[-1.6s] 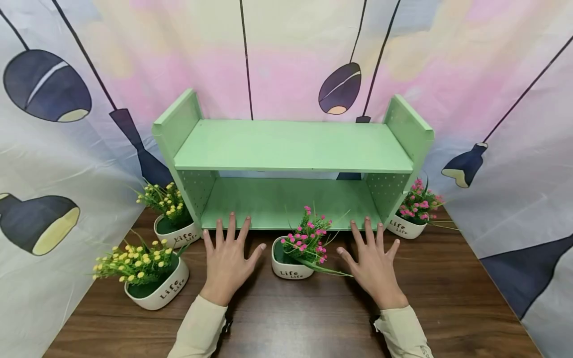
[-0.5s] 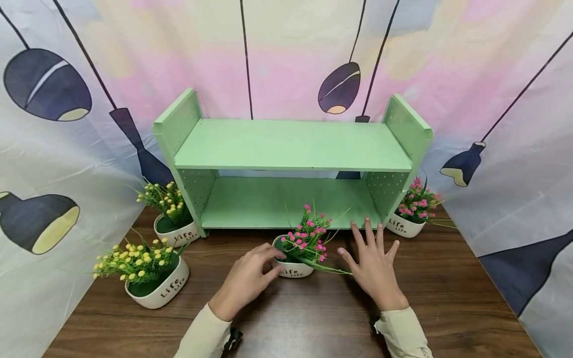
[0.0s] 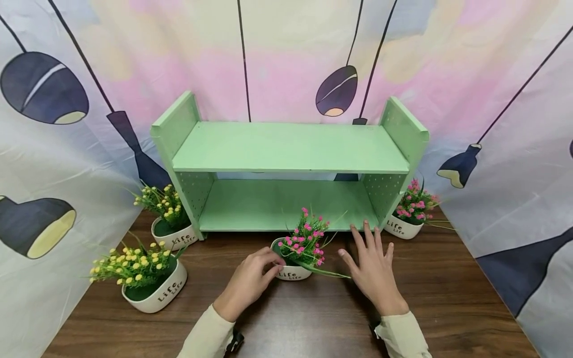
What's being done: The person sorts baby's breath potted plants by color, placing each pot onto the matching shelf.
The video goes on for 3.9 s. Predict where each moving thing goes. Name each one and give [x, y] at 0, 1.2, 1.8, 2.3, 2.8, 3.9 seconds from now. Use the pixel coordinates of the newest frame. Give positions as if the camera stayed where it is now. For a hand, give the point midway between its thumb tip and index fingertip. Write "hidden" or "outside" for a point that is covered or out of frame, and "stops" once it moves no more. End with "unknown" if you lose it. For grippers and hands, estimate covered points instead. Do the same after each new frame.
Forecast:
pink flowers in white pot: [295, 255] [295, 255] [296, 255] [295, 254] [295, 253] [313, 230]
left hand: [276, 269] [277, 269] [277, 270] [276, 270] [279, 271] [296, 249]
right hand: [340, 239] [416, 148] [413, 133] stops

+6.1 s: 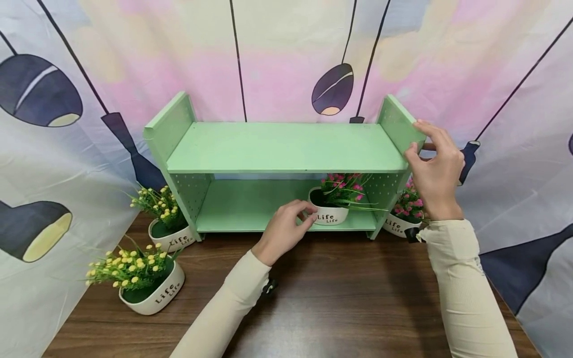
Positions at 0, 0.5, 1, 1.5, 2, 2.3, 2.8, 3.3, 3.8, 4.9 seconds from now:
yellow flowers in white pot: [144, 278] [144, 278] [144, 278] [144, 278] [144, 278] [144, 278] [143, 279] [144, 280] [150, 277] [177, 257]
left hand: [311, 215] [277, 235] [226, 261] [167, 286] [132, 297] [133, 300] [139, 301] [139, 301] [143, 301] [164, 281]

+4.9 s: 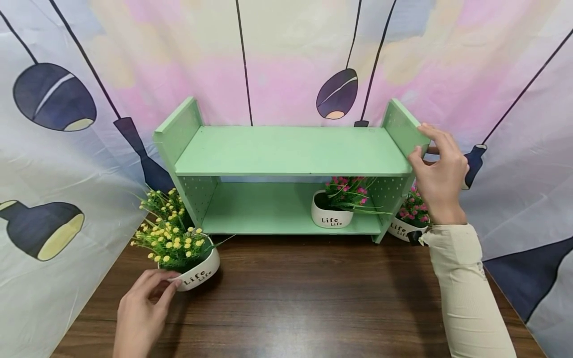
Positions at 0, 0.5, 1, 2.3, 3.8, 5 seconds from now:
yellow flowers in white pot: [184, 257] [199, 244] [215, 231] [276, 205] [342, 121] [350, 122]
left hand: [171, 280] [182, 266] [196, 257] [249, 227] [316, 140] [330, 137]

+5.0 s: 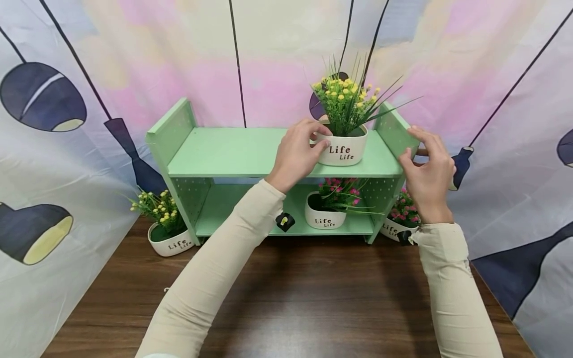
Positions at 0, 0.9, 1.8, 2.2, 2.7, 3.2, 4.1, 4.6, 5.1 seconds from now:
left hand: [324, 139] [318, 126] [207, 184] [170, 220] [150, 235] [150, 238] [155, 243] stops

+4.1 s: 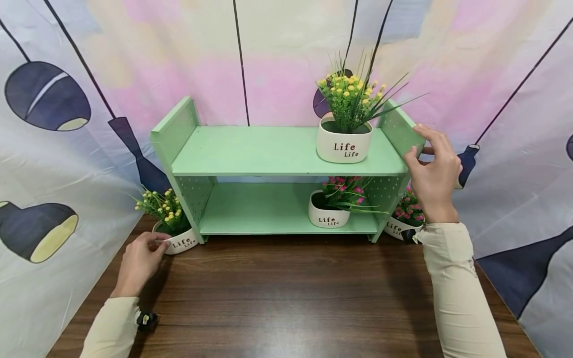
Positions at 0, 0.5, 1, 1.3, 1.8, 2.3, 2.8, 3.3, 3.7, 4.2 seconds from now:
yellow flowers in white pot: [173, 224] [172, 225] [173, 225] [172, 227] [169, 231] [162, 235] [160, 238] [165, 235] [171, 223] [194, 190]
left hand: [160, 242] [160, 242] [161, 242] [160, 245] [155, 251] [149, 256] [149, 262] [154, 260] [165, 247] [176, 211]

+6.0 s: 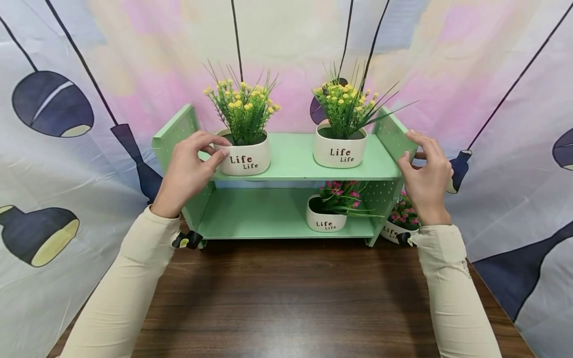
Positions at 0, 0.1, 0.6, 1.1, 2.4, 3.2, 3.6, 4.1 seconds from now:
left hand: [220, 148] [220, 148] [223, 148] [223, 149] [227, 146] [227, 143] [225, 139] [175, 122]

